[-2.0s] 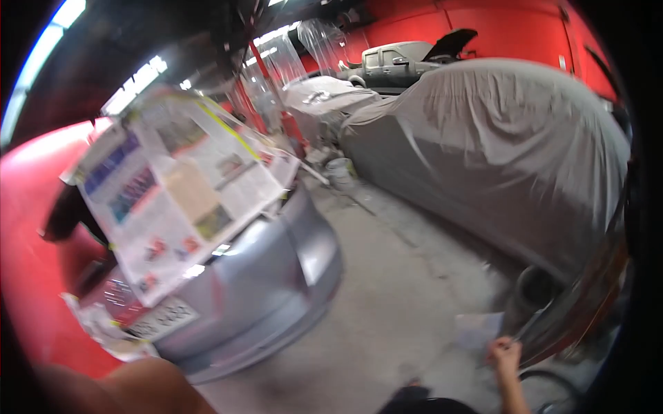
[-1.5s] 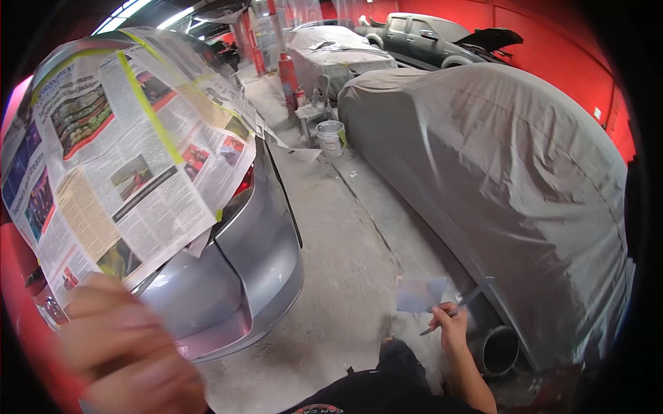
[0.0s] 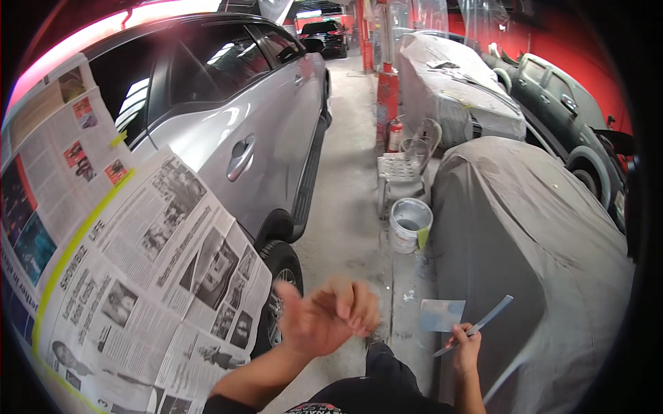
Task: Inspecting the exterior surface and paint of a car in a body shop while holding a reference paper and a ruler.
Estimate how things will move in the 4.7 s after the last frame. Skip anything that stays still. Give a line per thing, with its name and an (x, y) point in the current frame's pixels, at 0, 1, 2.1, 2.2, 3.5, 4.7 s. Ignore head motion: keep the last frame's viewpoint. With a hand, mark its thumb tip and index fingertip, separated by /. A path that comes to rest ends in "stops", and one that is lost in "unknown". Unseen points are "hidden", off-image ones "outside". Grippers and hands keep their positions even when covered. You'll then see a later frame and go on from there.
small metallic paint sample card: (442, 315) (379, 153) (349, 96) (350, 92) (365, 77) (326, 61)
metal ruler: (476, 327) (401, 152) (362, 96) (362, 92) (372, 76) (333, 59)
left hand: (277, 283)/(340, 318) (352, 151)/(358, 155) (341, 110)/(344, 113) (341, 104)/(344, 107) (346, 81)/(342, 85) (329, 63)/(329, 65)
right hand: (455, 328)/(456, 332) (390, 156)/(392, 158) (356, 97)/(357, 99) (356, 93)/(357, 95) (368, 77)/(369, 78) (330, 61)/(330, 61)

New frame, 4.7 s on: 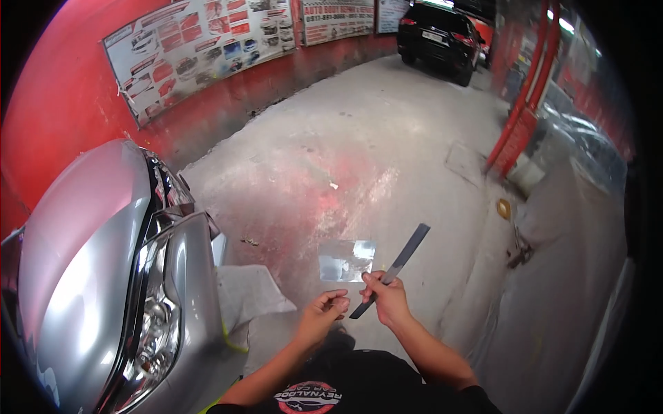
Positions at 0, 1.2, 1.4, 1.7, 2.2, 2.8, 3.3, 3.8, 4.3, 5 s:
small metallic paint sample card: (346, 261) (187, 171) (176, 177) (168, 192) (167, 203) (166, 202) (166, 190) (164, 201) (167, 207) (170, 209)
metal ruler: (393, 272) (365, 174) (341, 159) (315, 137) (251, 135) (241, 141) (243, 144) (251, 146) (251, 147) (245, 149)
left hand: (344, 304)/(345, 295) (199, 168)/(201, 173) (187, 170)/(188, 175) (177, 184)/(177, 188) (174, 194)/(173, 197) (172, 192)/(172, 195) (174, 180)/(173, 183) (171, 192)/(171, 195) (173, 199)/(174, 202) (177, 201)/(178, 205)
right hand: (366, 275)/(367, 280) (368, 185)/(375, 183) (352, 158)/(358, 159) (321, 141)/(326, 144) (260, 137)/(260, 135) (252, 139)/(253, 138) (255, 142)/(254, 141) (263, 144)/(263, 142) (262, 145)/(261, 144) (256, 148)/(255, 146)

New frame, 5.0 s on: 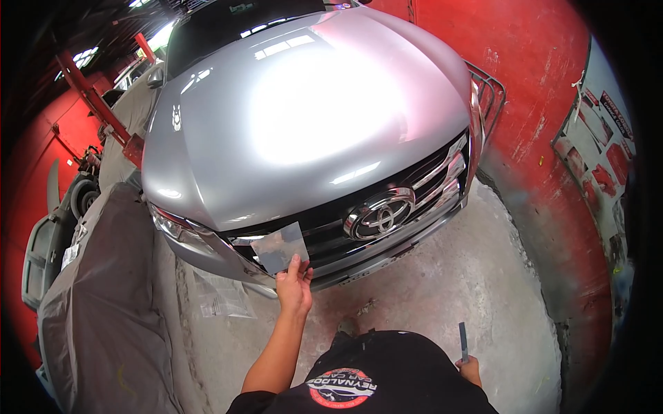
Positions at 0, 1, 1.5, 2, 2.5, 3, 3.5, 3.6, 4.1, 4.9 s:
small metallic paint sample card: (281, 248) (441, 258) (507, 210) (509, 166) (508, 139) (490, 103) (464, 84) (459, 80) (432, 63) (392, 46)
metal ruler: (464, 347) (471, 357) (506, 330) (528, 285) (537, 218) (528, 169) (488, 100) (480, 92) (447, 62) (411, 45)
left hand: (295, 259)/(295, 258) (441, 276)/(436, 275) (507, 224)/(503, 226) (513, 177)/(509, 177) (514, 146)/(510, 147) (495, 109)/(493, 109) (470, 89)/(467, 88) (466, 84)/(462, 84) (438, 65)/(434, 65) (395, 47)/(393, 48)
right hand: (456, 364)/(458, 364) (461, 371)/(467, 371) (499, 345)/(504, 344) (521, 297)/(525, 297) (536, 225)/(537, 226) (528, 175)/(530, 174) (491, 106)/(489, 105) (482, 97)/(480, 96) (449, 66)/(447, 65) (411, 46)/(410, 45)

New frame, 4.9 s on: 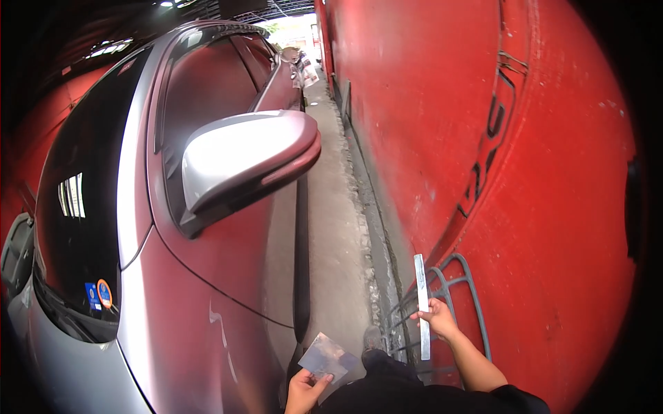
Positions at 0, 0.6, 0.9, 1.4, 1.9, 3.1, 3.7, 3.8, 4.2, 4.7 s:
small metallic paint sample card: (327, 358) (331, 240) (326, 219) (302, 193) (295, 149) (293, 138) (295, 137) (294, 137) (292, 139) (300, 149)
metal ruler: (424, 306) (391, 219) (366, 193) (327, 154) (329, 143) (331, 156) stops
left hand: (328, 375)/(325, 368) (334, 254)/(332, 252) (329, 231)/(326, 229) (309, 202)/(304, 199) (305, 152)/(302, 152) (301, 134)/(296, 138) (301, 133)/(297, 137) (301, 133)/(297, 136) (298, 134)/(294, 138) (309, 145)/(305, 149)
right hand: (418, 315)/(419, 307) (387, 225)/(386, 221) (363, 197)/(362, 195) (325, 159)/(325, 157) (331, 148)/(340, 147) (337, 154)/(336, 153) (340, 150)/(338, 151) stops

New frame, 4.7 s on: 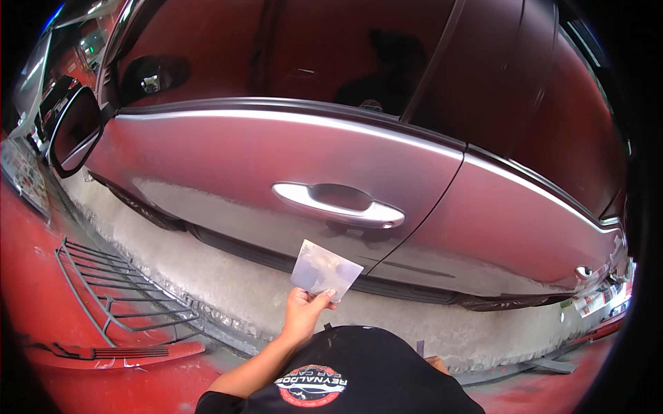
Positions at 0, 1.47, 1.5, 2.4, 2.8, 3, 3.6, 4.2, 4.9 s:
small metallic paint sample card: (325, 271) (285, 271) (288, 271) (324, 247) (287, 238) (259, 236) (244, 247) (267, 243) (366, 290)
metal ruler: (420, 350) (418, 344) (418, 343) (408, 350) (407, 351) (408, 349) (418, 344) (415, 338) (458, 309)
left hand: (332, 293)/(331, 284) (296, 289)/(293, 283) (296, 288)/(293, 281) (342, 269)/(333, 254) (305, 256)/(293, 243) (279, 253)/(267, 241) (257, 265)/(249, 257) (276, 265)/(270, 252) (359, 317)/(361, 299)
right hand: (416, 371)/(418, 368) (417, 361)/(419, 358) (417, 360)/(419, 357) (405, 367)/(410, 366) (403, 366)/(409, 366) (404, 366)/(410, 366) (415, 363)/(420, 362) (415, 357)/(419, 356) (447, 328)/(447, 330)

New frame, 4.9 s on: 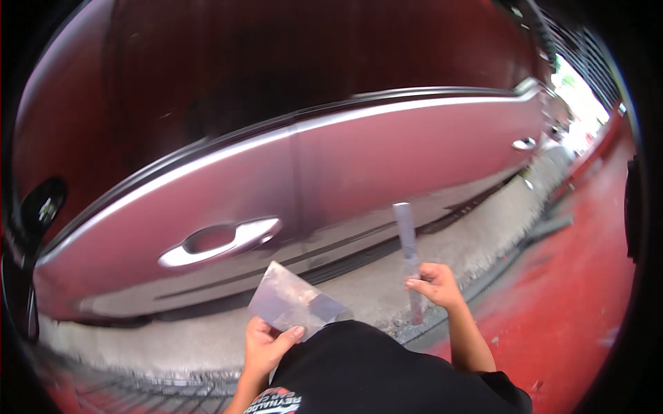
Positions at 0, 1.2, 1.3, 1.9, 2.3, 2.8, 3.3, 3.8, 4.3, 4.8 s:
small metallic paint sample card: (294, 303) (391, 289) (393, 290) (392, 285) (393, 277) (406, 276) (416, 286) (437, 298) (477, 291) (499, 291)
metal ruler: (409, 261) (458, 280) (459, 279) (449, 271) (446, 289) (461, 295) (467, 306) (458, 335) (462, 335) (464, 350)
left hand: (303, 331)/(295, 314) (381, 306)/(381, 303) (381, 307)/(382, 304) (380, 303)/(382, 300) (382, 296)/(385, 291) (396, 292)/(397, 288) (404, 298)/(405, 299) (424, 308)/(425, 306) (467, 293)/(468, 294) (491, 290)/(492, 291)
right hand: (409, 284)/(411, 286) (447, 294)/(448, 297) (448, 293)/(448, 296) (439, 298)/(439, 298) (438, 307)/(443, 312) (450, 312)/(455, 318) (449, 324)/(451, 327) (440, 349)/(440, 357) (448, 348)/(448, 353) (450, 358)/(448, 363)

